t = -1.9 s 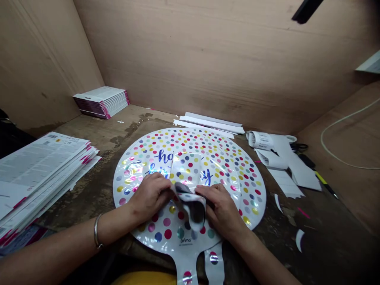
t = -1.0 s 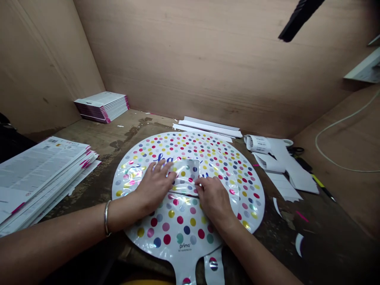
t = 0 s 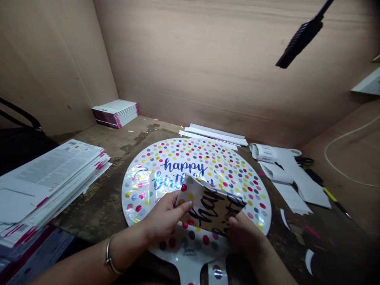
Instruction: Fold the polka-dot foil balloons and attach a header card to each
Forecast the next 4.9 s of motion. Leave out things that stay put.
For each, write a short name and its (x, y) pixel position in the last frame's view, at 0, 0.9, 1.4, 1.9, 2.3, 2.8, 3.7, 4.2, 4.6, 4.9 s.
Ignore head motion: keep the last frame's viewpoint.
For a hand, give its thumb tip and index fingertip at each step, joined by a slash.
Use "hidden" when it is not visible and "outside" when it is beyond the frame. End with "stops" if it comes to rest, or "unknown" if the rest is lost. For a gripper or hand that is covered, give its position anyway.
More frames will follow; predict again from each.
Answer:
folded polka-dot foil balloon: (211, 207) (201, 214) (224, 208) (245, 203) (240, 211) (261, 214) (215, 216) (259, 214) (230, 217) (226, 218)
white printed card sleeve: (50, 174) (50, 174) (52, 174) (176, 196) (189, 195) (203, 224) (176, 189) (195, 204) stops
left hand: (196, 202)/(198, 204) (181, 215)/(173, 222) (47, 195)/(45, 189) (176, 227)/(183, 214) (179, 210)/(182, 194) (187, 240)/(201, 198) (194, 242)/(204, 188) (194, 233)/(205, 183) (195, 236)/(207, 185) (192, 239)/(208, 187)
right hand: (230, 212)/(206, 197) (210, 221)/(209, 203) unknown

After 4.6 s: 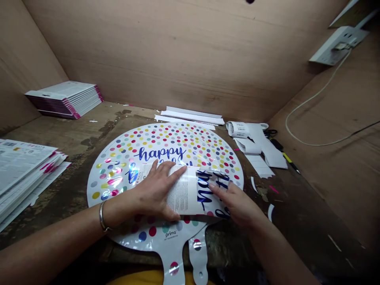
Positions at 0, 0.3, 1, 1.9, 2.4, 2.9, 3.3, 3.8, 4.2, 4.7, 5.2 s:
white printed card sleeve: (175, 190) (177, 190) (176, 184) (174, 180) (174, 179) (174, 180) (173, 179) (173, 181) (174, 178) (174, 180) (176, 184)
white adhesive backing strip: hidden hidden hidden hidden hidden hidden hidden hidden hidden (182, 193) (224, 204)
left hand: (175, 219)/(185, 168) (173, 222)/(186, 170) (165, 210)/(176, 187) (163, 200)/(170, 188) stops
right hand: (212, 183)/(208, 178) (204, 191)/(210, 199) (196, 201)/(190, 200) (177, 195)/(176, 198) (176, 199)/(173, 203) (179, 201)/(171, 200) (178, 202)/(174, 206) (184, 195)/(178, 196) (177, 198)/(174, 201) (187, 195)/(180, 191) (227, 205)/(226, 206)

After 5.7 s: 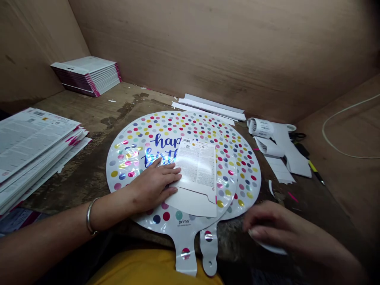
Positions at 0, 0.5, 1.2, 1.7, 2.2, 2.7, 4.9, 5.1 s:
white printed card sleeve: (195, 174) (194, 172) (194, 169) (201, 159) (199, 159) (194, 162) (82, 57) (81, 60)
left hand: (176, 188)/(183, 178) (183, 211)/(187, 183) (184, 189)/(181, 186) (183, 181)/(176, 150) (196, 188)/(195, 177) (193, 185)/(191, 173) (115, 81)/(115, 76) (162, 209)/(172, 196)
right hand: (247, 221)/(244, 222) (199, 210)/(198, 191) (206, 191)/(212, 192) (215, 179)/(222, 190) (214, 188)/(211, 180) (211, 195)/(204, 178) unknown

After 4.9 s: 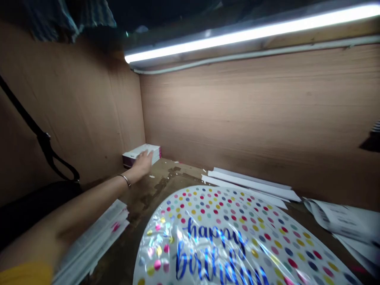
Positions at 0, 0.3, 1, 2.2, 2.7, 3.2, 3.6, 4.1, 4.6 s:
polka-dot happy birthday foil balloon: (217, 253) (217, 253) (216, 268) (228, 210) (279, 205) outside (261, 270) (249, 260) (229, 267)
left hand: (159, 166)/(159, 161) outside outside outside/(213, 271) outside/(221, 271) outside/(216, 251) outside/(217, 264) (186, 252)/(195, 250) outside

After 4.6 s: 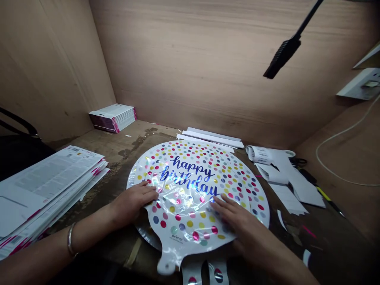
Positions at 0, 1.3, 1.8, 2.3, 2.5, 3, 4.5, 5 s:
polka-dot happy birthday foil balloon: (190, 186) (189, 177) (191, 176) (189, 177) (189, 176) (190, 177) (198, 200) (185, 221)
left hand: (146, 204)/(160, 201) (151, 172)/(145, 176) (149, 166)/(144, 172) (148, 165)/(144, 163) (192, 201)/(198, 183) (198, 213)/(202, 193) unknown
right hand: (236, 235)/(208, 204) (232, 182)/(233, 191) (236, 183)/(235, 190) (233, 183)/(234, 189) (234, 184)/(235, 189) (246, 215)/(248, 200) (223, 267)/(209, 217) (221, 219)/(209, 200)

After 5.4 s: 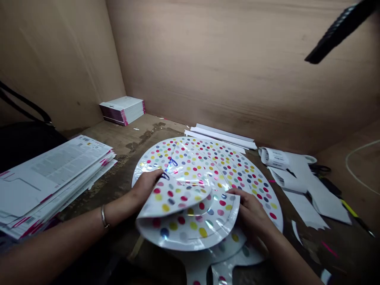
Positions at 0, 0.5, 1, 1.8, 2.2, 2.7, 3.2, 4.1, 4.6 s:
polka-dot happy birthday foil balloon: (190, 202) (195, 179) (193, 181) (201, 181) (191, 179) (193, 179) (197, 177) (204, 202) (198, 189)
left hand: (164, 183)/(167, 184) (166, 181)/(167, 169) (168, 179)/(172, 176) (197, 196)/(198, 177) (177, 162)/(178, 153) (170, 173)/(165, 155) (189, 155)/(186, 156) (170, 196)/(175, 199) (173, 181)/(172, 180)
right hand: (228, 203)/(221, 197) (224, 185)/(227, 196) (221, 188)/(224, 196) (228, 192)/(228, 179) (199, 190)/(198, 177) (198, 192)/(198, 177) (212, 173)/(215, 157) (230, 221)/(218, 217) (221, 195)/(222, 204)

